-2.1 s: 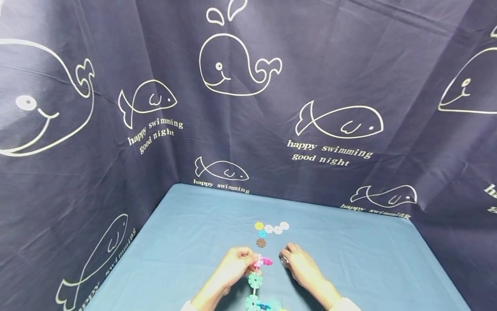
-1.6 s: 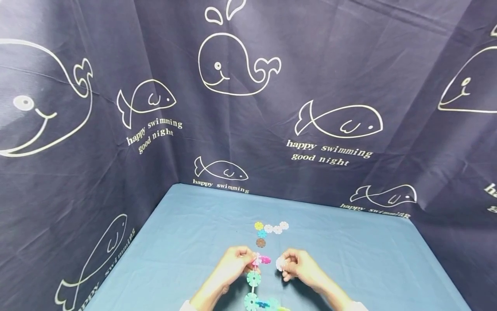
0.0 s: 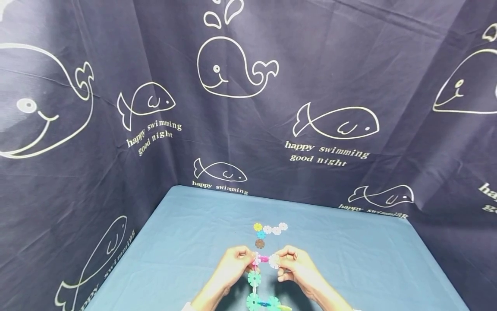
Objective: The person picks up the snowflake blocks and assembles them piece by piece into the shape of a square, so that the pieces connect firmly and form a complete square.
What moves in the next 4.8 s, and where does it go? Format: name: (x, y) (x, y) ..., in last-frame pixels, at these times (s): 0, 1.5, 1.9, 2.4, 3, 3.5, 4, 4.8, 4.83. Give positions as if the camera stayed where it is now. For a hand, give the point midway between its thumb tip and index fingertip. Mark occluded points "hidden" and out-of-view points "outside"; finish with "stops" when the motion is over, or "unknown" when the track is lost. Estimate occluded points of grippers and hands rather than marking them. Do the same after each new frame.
multicolored snowflake block chain: (255, 279) (231, 271) (230, 272) (242, 276) (250, 280) (251, 279) (248, 281) stops
white snowflake block: (274, 261) (246, 250) (245, 251) (258, 255) (268, 259) (269, 258) (267, 260) stops
brown snowflake block: (260, 244) (260, 244) (262, 247) (275, 261) (279, 258) (280, 259) (278, 261) stops
left hand: (261, 260) (236, 253) (234, 254) (247, 257) (255, 260) (256, 259) (256, 263) stops
right hand: (278, 261) (262, 245) (268, 251) (279, 263) (286, 260) (284, 262) (283, 264) (280, 267) (280, 268)

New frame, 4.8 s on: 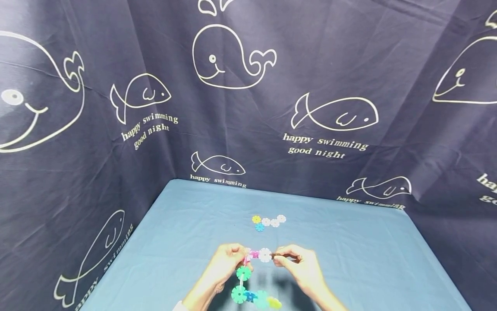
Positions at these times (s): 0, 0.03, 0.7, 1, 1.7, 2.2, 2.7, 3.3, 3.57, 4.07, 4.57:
multicolored snowflake block chain: (244, 273) (244, 274) (258, 285) (256, 293) (246, 290) (237, 287) (237, 291) (240, 294) (240, 295) (239, 298) (243, 304)
white snowflake block: (265, 255) (265, 256) (271, 256) (266, 260) (254, 259) (246, 257) (246, 260) (252, 264) (252, 266) (252, 268) (254, 273)
brown snowflake block: (276, 255) (276, 256) (280, 253) (272, 255) (259, 248) (251, 247) (253, 249) (258, 254) (259, 255) (259, 258) (260, 262)
white snowflake block: (275, 223) (275, 223) (275, 223) (275, 223) (275, 223) (275, 224) (282, 246) (269, 248) (268, 251) (266, 256) (266, 259)
left hand: (255, 255) (255, 255) (262, 263) (269, 257) (263, 255) (255, 252) (256, 255) (262, 260) (263, 261) (264, 265) (264, 269)
right hand: (279, 258) (278, 259) (283, 253) (278, 256) (280, 244) (279, 226) (285, 246) (274, 248) (271, 249) (271, 254) (268, 256)

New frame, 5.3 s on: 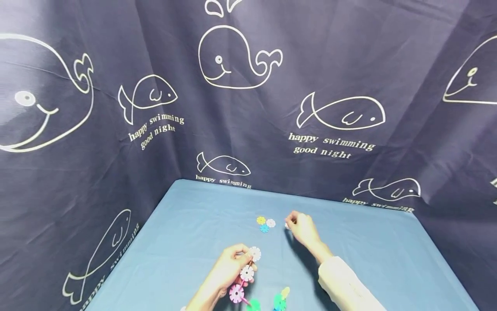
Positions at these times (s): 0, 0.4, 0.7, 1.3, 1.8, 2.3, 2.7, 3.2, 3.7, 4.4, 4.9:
multicolored snowflake block chain: (254, 305) (255, 304) (258, 306) (263, 309) (268, 310) outside (267, 306) (258, 298) (260, 299) (264, 305) (264, 307)
brown snowflake block: (251, 263) (252, 262) (252, 263) (254, 264) (256, 266) (255, 268) (250, 263) (240, 258) (242, 259) (248, 263) (249, 264)
white snowflake block: (255, 254) (256, 251) (255, 253) (257, 253) (259, 255) (258, 259) (251, 254) (241, 247) (244, 248) (250, 252) (251, 253)
white snowflake block: (290, 228) (290, 229) (288, 243) (270, 254) (267, 257) (264, 260) (260, 253) (249, 247) (252, 248) (260, 252) (261, 254)
white snowflake block: (270, 223) (270, 223) (270, 223) (270, 223) (270, 223) (270, 223) (270, 223) (271, 223) (281, 241) (278, 253) (271, 257)
left hand: (259, 258) (260, 256) (260, 257) (262, 256) (261, 260) (260, 265) (254, 258) (244, 254) (247, 253) (253, 257) (254, 258)

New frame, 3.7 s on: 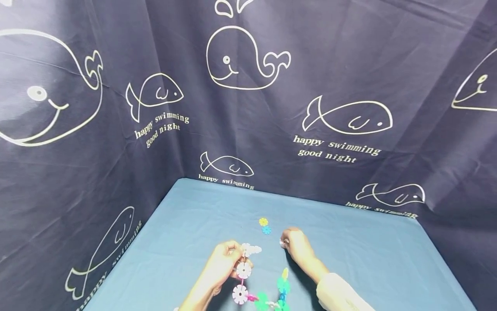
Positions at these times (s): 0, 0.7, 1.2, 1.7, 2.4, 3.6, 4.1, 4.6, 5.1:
multicolored snowflake block chain: (262, 301) (266, 308) (266, 309) (266, 309) outside stops
white snowflake block: (244, 270) (249, 275) (249, 276) (250, 275) (249, 278) (239, 294) stops
brown snowflake block: (245, 260) (250, 264) (251, 265) (252, 265) (252, 268) (238, 284) stops
white snowflake block: (246, 250) (252, 254) (254, 255) (254, 255) (254, 257) (238, 273) stops
white snowflake block: (256, 250) (262, 254) (264, 256) (265, 256) (264, 259) (245, 268) stops
white snowflake block: (283, 244) (280, 255) (274, 259) (275, 258) (273, 261) (254, 264) stops
blue snowflake block: (266, 230) (266, 230) (266, 230) (266, 230) (266, 230) (267, 230) (271, 239) (277, 256) (276, 257)
left hand: (249, 254) (255, 259) (256, 260) stops
right hand: (288, 244) (285, 253) (281, 257) (281, 257) (279, 260) (272, 237) (278, 248) (282, 260) (282, 258)

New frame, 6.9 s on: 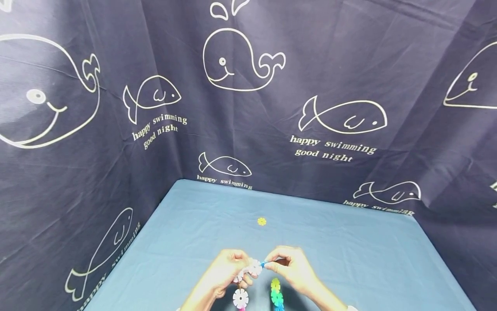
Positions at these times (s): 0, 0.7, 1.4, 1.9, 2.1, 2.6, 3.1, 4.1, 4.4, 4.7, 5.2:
multicolored snowflake block chain: (263, 309) (266, 309) (266, 308) (267, 309) (266, 308) (264, 309) (263, 310) (269, 310) (269, 302) (273, 303) (274, 308)
white snowflake block: (241, 298) (241, 295) (240, 293) (241, 295) (241, 294) (239, 292) (239, 293) (244, 294) (242, 288) (245, 294) (243, 305)
white snowflake block: (238, 276) (238, 274) (235, 272) (236, 273) (236, 272) (233, 270) (234, 272) (238, 273) (234, 269) (235, 275) (232, 287)
white snowflake block: (246, 271) (245, 268) (243, 266) (244, 267) (243, 266) (241, 264) (242, 266) (246, 267) (241, 262) (242, 267) (239, 280)
white snowflake block: (255, 268) (253, 264) (251, 261) (253, 263) (252, 262) (249, 259) (249, 261) (254, 262) (248, 256) (249, 261) (247, 272)
blue snowflake block: (263, 264) (263, 259) (262, 257) (263, 258) (262, 257) (260, 255) (260, 257) (263, 258) (256, 250) (257, 255) (255, 265)
yellow snowflake block: (262, 222) (262, 222) (266, 238) (275, 257) (274, 257) (273, 247) (270, 253) (271, 254) (264, 245) (265, 250) (262, 257)
left hand: (259, 267) (257, 264) (256, 261) (257, 262) (256, 261) (253, 262) (254, 262) (259, 262) (253, 257) (254, 256) (264, 258)
right hand: (269, 265) (273, 235) (274, 246) (279, 261) (277, 261) (274, 245) (271, 250) (276, 245) (280, 261) (277, 268) (276, 272)

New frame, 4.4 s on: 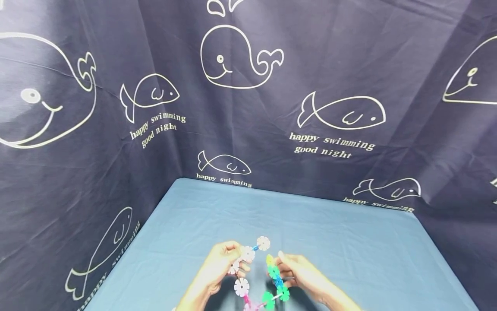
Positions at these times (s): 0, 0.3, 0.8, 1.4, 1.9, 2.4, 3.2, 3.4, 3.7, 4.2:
multicolored snowflake block chain: (269, 300) (273, 301) (273, 305) (271, 306) (273, 306) (274, 306) (285, 307) (293, 300) (297, 291) (291, 248)
white snowflake block: (241, 286) (245, 292) (243, 303) (242, 304) (244, 305) (245, 306) (256, 307) (263, 303) (269, 299) (271, 265)
brown snowflake block: (238, 276) (239, 282) (237, 294) (236, 295) hidden hidden hidden (255, 295) (260, 291) (262, 262)
white snowflake block: (234, 267) (234, 273) (232, 285) (230, 286) (231, 290) (232, 291) (240, 293) (248, 286) (252, 284) (253, 260)
white snowflake block: (241, 260) (241, 265) (239, 277) (237, 278) (238, 281) (241, 282) (246, 284) (253, 278) (257, 275) (253, 251)
white snowflake block: (248, 254) (249, 259) (247, 270) (245, 270) (246, 273) (247, 274) (253, 275) (259, 269) (262, 265) (255, 241)
blue snowflake block: (256, 248) (257, 253) (255, 262) (252, 262) (253, 265) (253, 264) (259, 266) (265, 260) (266, 256) (256, 233)
yellow snowflake block: (263, 243) (264, 248) (261, 255) (258, 254) (259, 258) (259, 256) (266, 258) (270, 252) (270, 247) (258, 224)
left hand: (252, 255) (253, 254) (263, 256) (260, 256) (263, 258) (261, 260) (263, 259) (261, 269) (264, 266) (258, 243)
right hand: (279, 259) (277, 265) (275, 269) (274, 272) (273, 272) (273, 273) (281, 270) (285, 264) (288, 252) (300, 249)

